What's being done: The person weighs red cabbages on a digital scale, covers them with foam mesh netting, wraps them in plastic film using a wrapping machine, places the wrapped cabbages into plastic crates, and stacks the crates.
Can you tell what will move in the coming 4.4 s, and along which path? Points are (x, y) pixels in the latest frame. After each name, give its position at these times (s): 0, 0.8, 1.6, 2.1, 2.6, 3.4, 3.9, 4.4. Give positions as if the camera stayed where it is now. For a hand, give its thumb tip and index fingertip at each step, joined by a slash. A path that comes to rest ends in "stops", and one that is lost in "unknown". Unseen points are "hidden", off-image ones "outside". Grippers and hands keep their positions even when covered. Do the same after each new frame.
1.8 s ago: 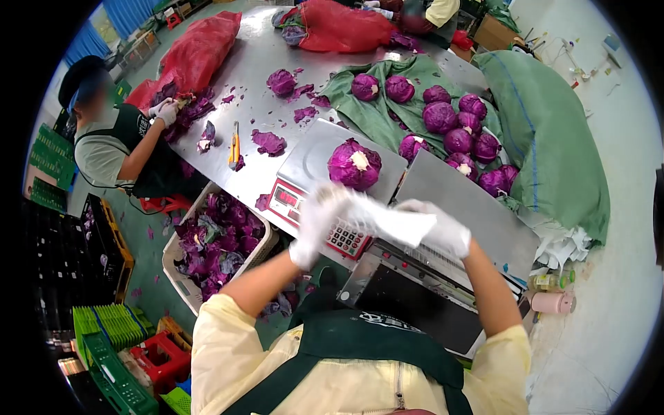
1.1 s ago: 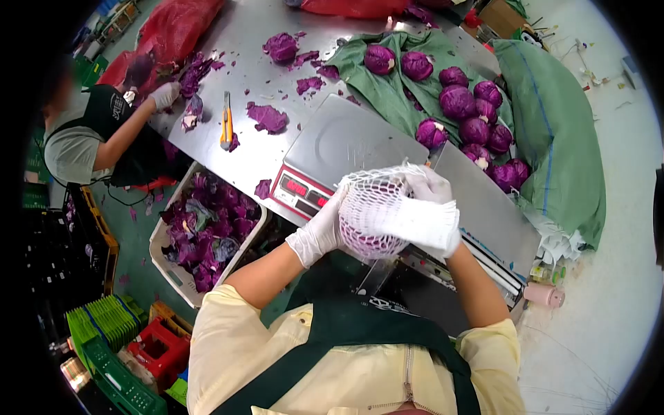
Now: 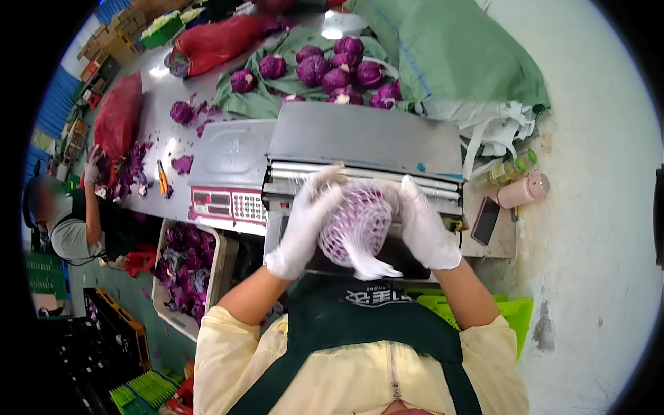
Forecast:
red cabbage: (356, 221) (358, 113) (364, 123) (352, 135) (377, 135) (371, 137) (371, 137) (378, 179)
white foam mesh sleeve: (358, 228) (356, 121) (364, 120) (352, 139) (376, 144) (371, 142) (371, 142) (377, 178)
clear plastic film: hidden hidden hidden hidden hidden (370, 189) (388, 102) (373, 173)
left hand: (338, 190)/(340, 171) (364, 108)/(365, 91) (344, 69)/(356, 82) (328, 93)/(326, 89) (357, 100)/(371, 113) (315, 177)/(331, 173) (337, 144)/(339, 80) (363, 137)/(380, 168)
right hand: (408, 177)/(372, 185) (371, 80)/(374, 82) (386, 110)/(394, 112) (351, 91)/(348, 92) (389, 107)/(373, 116) (428, 197)/(427, 193) (455, 106)/(455, 95) (403, 203)/(383, 169)

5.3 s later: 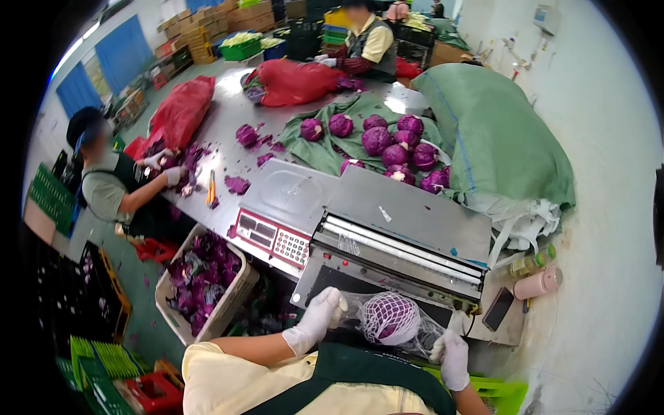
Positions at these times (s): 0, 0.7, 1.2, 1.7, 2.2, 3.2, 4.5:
red cabbage: (390, 317) (360, 344) (286, 358) outside outside (456, 411) (465, 414)
white foam mesh sleeve: (390, 317) (360, 344) (285, 358) outside outside (456, 412) (465, 414)
clear plastic film: (390, 320) (360, 344) (284, 358) outside outside (456, 412) (465, 414)
left hand: (337, 290)/(342, 306) (353, 330)/(363, 332) (311, 330)/(317, 338) (442, 387)/(451, 378) (446, 378)/(447, 377) (465, 411)/(452, 403) outside/(451, 405)
right hand: (446, 332)/(435, 346) (362, 336)/(355, 334) (294, 333)/(301, 315) outside outside outside outside

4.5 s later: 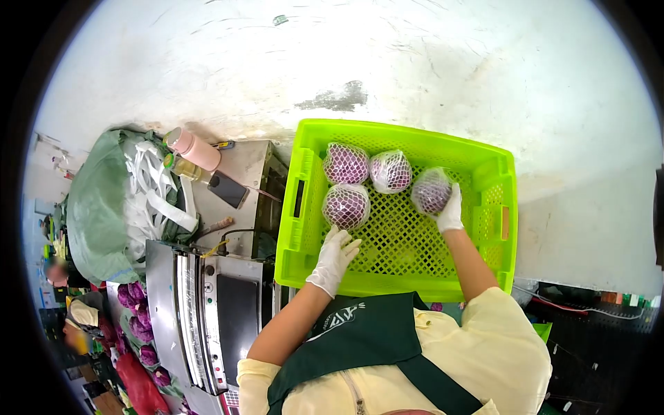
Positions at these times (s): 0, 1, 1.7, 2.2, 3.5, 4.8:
red cabbage: (160, 373) (160, 373) (160, 373) (161, 375) (177, 396) (195, 401)
left hand: (341, 229)/(336, 226) (202, 394)/(195, 378) (158, 376)/(147, 379) (162, 375)/(151, 379) (170, 402)/(170, 397) outside
right hand: (458, 183)/(444, 187) (249, 305)/(244, 284) (241, 279)/(249, 264) (237, 285)/(243, 270) (234, 288)/(240, 272) (211, 316)/(200, 306)

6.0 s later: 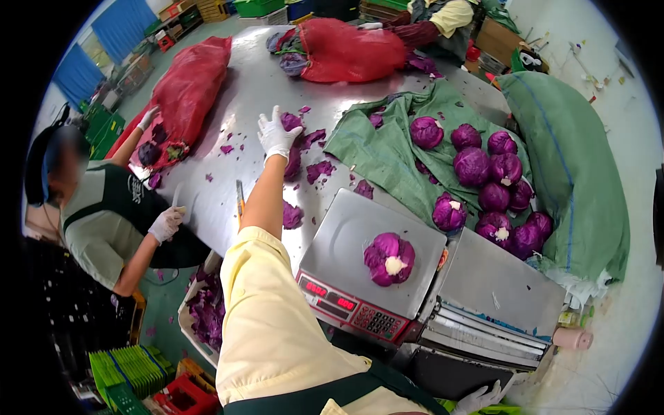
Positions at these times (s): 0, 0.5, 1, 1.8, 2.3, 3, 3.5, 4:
red cabbage: (288, 124) (291, 127) (315, 151) (342, 253) stops
white foam mesh sleeve: hidden hidden hidden hidden (564, 317) (588, 349) outside outside
left hand: (300, 130)/(276, 106) (301, 131)/(280, 119) (313, 149)/(299, 136) (342, 278)/(319, 241) (344, 315)/(328, 291) (468, 388)/(475, 377) (521, 394)/(523, 380) (478, 381)/(474, 376)
right hand: (491, 384)/(500, 381) (491, 382)/(500, 380) (489, 386)/(500, 382) (499, 397)/(511, 388) (562, 330)/(561, 327) (594, 344)/(596, 341) (524, 397)/(513, 396) (487, 386)/(491, 374)

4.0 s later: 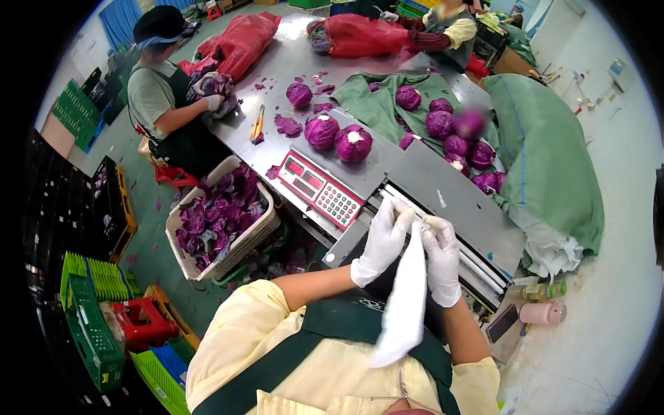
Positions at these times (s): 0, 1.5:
red cabbage: (353, 143) (351, 230)
white foam mesh sleeve: (405, 301) (353, 230)
left hand: (409, 212)/(407, 213) (329, 175)/(352, 181)
right hand: (422, 233)/(425, 218) (393, 206)/(383, 203)

